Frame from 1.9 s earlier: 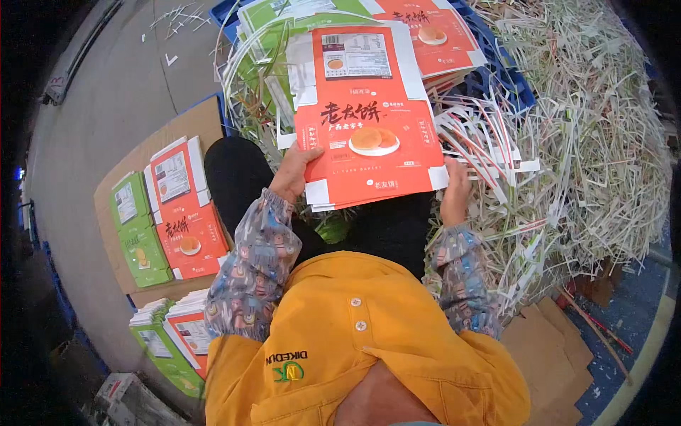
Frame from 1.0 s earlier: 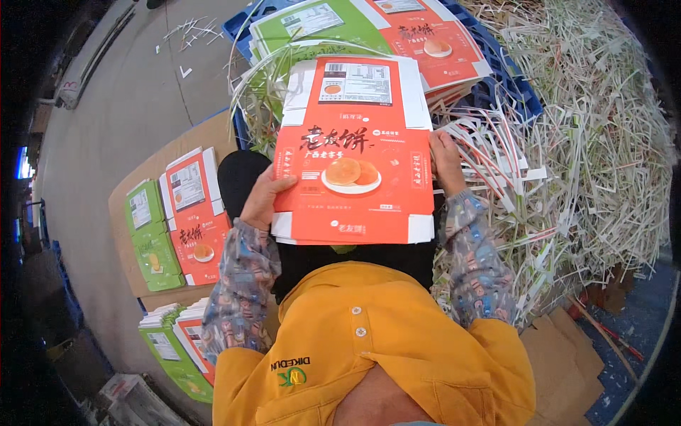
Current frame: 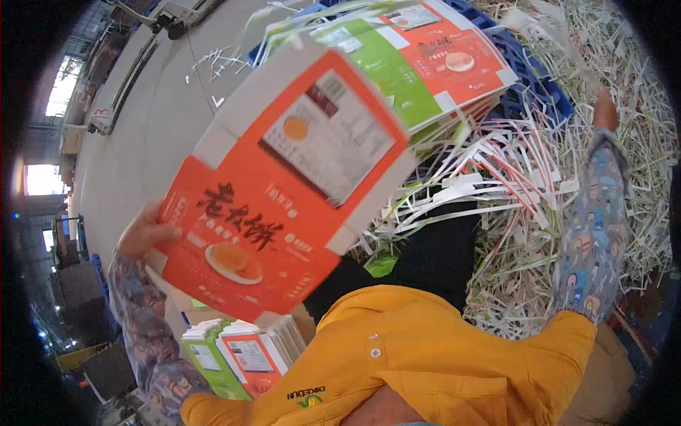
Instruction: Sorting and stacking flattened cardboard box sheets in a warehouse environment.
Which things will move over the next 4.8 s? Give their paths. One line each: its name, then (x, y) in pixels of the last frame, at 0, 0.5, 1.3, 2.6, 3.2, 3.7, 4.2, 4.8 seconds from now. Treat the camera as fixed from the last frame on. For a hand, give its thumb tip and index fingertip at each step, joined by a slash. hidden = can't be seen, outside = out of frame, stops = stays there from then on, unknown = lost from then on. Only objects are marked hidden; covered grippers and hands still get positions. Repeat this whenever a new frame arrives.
red flattened box blanks: (275, 192) (217, 150) (334, 92) (222, 230) (259, 241) (257, 240) (251, 249) (251, 249)
tangle of paper trim strips: (479, 176) (479, 176) (479, 176) (479, 176) (479, 176) (479, 176) (532, 202) (491, 204)
left hand: (179, 235)/(188, 202) (119, 217)/(124, 171) (248, 123)/(197, 99) (248, 292)/(244, 289) (277, 287)/(275, 286) (272, 287)/(263, 294) (307, 158)/(300, 150) (376, 134)/(363, 114)
right hand: (596, 91)/(601, 91) (526, 58)/(533, 45) (343, 72)/(342, 56) (163, 227)/(151, 225) (382, 132)/(384, 126) (389, 141)/(383, 115) (574, 246)/(579, 241) (516, 187)/(518, 172)

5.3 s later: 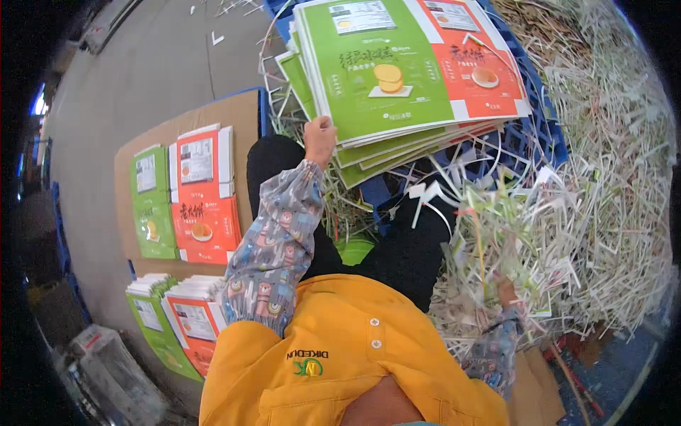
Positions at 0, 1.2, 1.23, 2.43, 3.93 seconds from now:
tangle of paper trim strips: (495, 245) (483, 227) stops
left hand: (330, 130)/(325, 124) (347, 133)/(346, 128) (346, 134)/(346, 128) (347, 125)/(350, 119) (344, 143)/(339, 134)
right hand: (493, 280)/(495, 273) (391, 126)/(387, 130) (392, 125)/(387, 130) (397, 117)/(398, 118) (399, 117)/(399, 117)

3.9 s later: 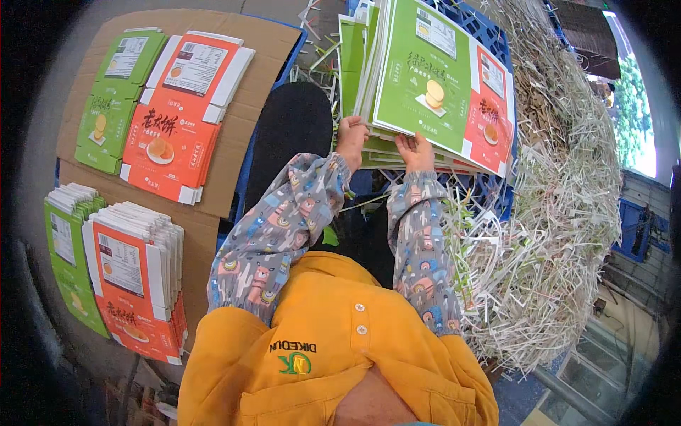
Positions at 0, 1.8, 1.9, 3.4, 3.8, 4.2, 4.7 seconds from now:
green flattened box blanks: (428, 72) (437, 114) (428, 125) (431, 149) (414, 157) stops
red box blanks with white trim: (491, 110) (497, 121) (493, 124) (497, 136) (487, 135) stops
left hand: (366, 130)/(361, 118) (361, 91)/(362, 90) (360, 85)/(357, 80) (364, 63)/(358, 54) (357, 78)/(350, 78) (349, 69)/(343, 63) (345, 88)/(333, 85)
right hand: (418, 132)/(414, 131) (457, 183)/(455, 174) (448, 195)/(446, 186) (451, 224)/(446, 215) (433, 227)/(432, 220) stops

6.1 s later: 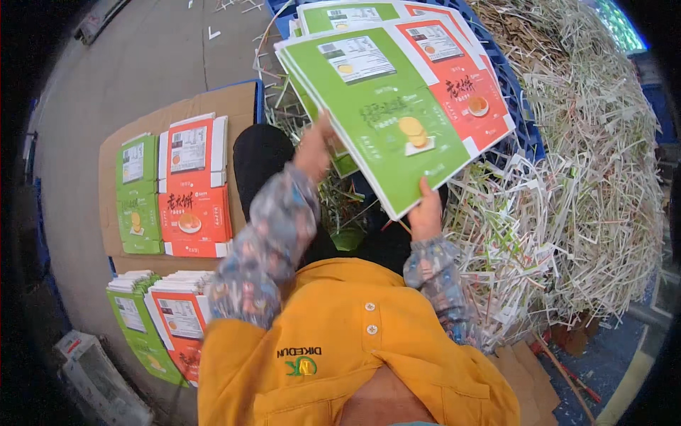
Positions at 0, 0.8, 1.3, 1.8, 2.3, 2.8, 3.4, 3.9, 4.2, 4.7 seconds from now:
green flattened box blanks: (383, 112) (371, 106) (378, 93) (382, 90) (383, 105) (378, 103) (405, 113) (403, 118) (415, 122) (409, 125)
red box blanks with white trim: (458, 80) (458, 79) (468, 86) (471, 88) (465, 87) (462, 82) (467, 77) (462, 79) (463, 73) (462, 79)
left hand: (330, 115)/(332, 113) (361, 155)/(362, 150) (358, 136)/(361, 130) (368, 132)/(368, 124) (374, 154)/(380, 149) (372, 183)/(374, 189) (349, 162)/(349, 155) (351, 133)/(351, 135) (274, 138)/(273, 138) (298, 101)/(295, 106)
right hand: (423, 178)/(418, 170) (423, 164)/(413, 159) (435, 164)/(426, 169) (454, 203)/(457, 196) (432, 152)/(416, 145) (428, 144)/(421, 138) (469, 157)/(461, 151) (462, 162)/(455, 156) (486, 166)/(473, 162) (478, 176)/(465, 170)

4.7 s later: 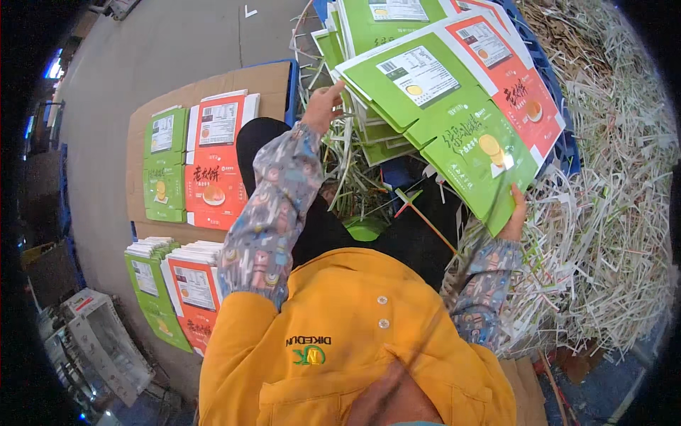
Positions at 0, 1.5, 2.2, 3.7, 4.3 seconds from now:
green flattened box blanks: (452, 122) (408, 117) (384, 112) (229, 140) outside
red box blanks with white trim: (511, 83) (503, 95) (495, 101) (484, 96) (483, 102)
left hand: (341, 83)/(338, 87) (379, 162)/(387, 158) (351, 150)/(351, 139) (124, 218)/(129, 202) (230, 20)/(240, 2)
right hand: (514, 186)/(503, 178) (435, 195)/(437, 184) (506, 157)/(501, 152) (422, 78)/(422, 58) (548, 69)/(551, 62)

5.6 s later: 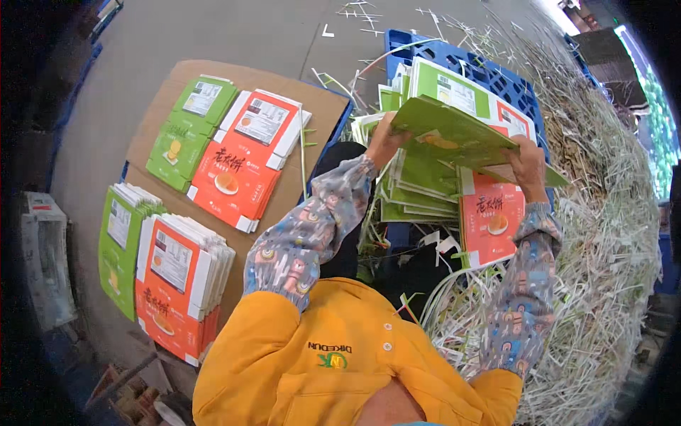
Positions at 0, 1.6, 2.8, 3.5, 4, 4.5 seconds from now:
green flattened box blanks: (463, 138) (307, 56) (134, 91) (188, 135) (211, 133) (179, 129)
red box blanks with white trim: (494, 208) (494, 208) (494, 208) (494, 208) (494, 208) (485, 183)
left hand: (411, 136)/(405, 116) (211, 126)/(189, 98) (116, 131)/(117, 127) (173, 179)/(175, 180) (202, 186)/(202, 187) (175, 155)/(171, 151)
right hand: (503, 149)/(510, 139) (373, 26)/(378, 13) (427, 165)/(426, 168) (443, 212)/(443, 214) (455, 231)/(457, 234) (495, 251)/(493, 250)

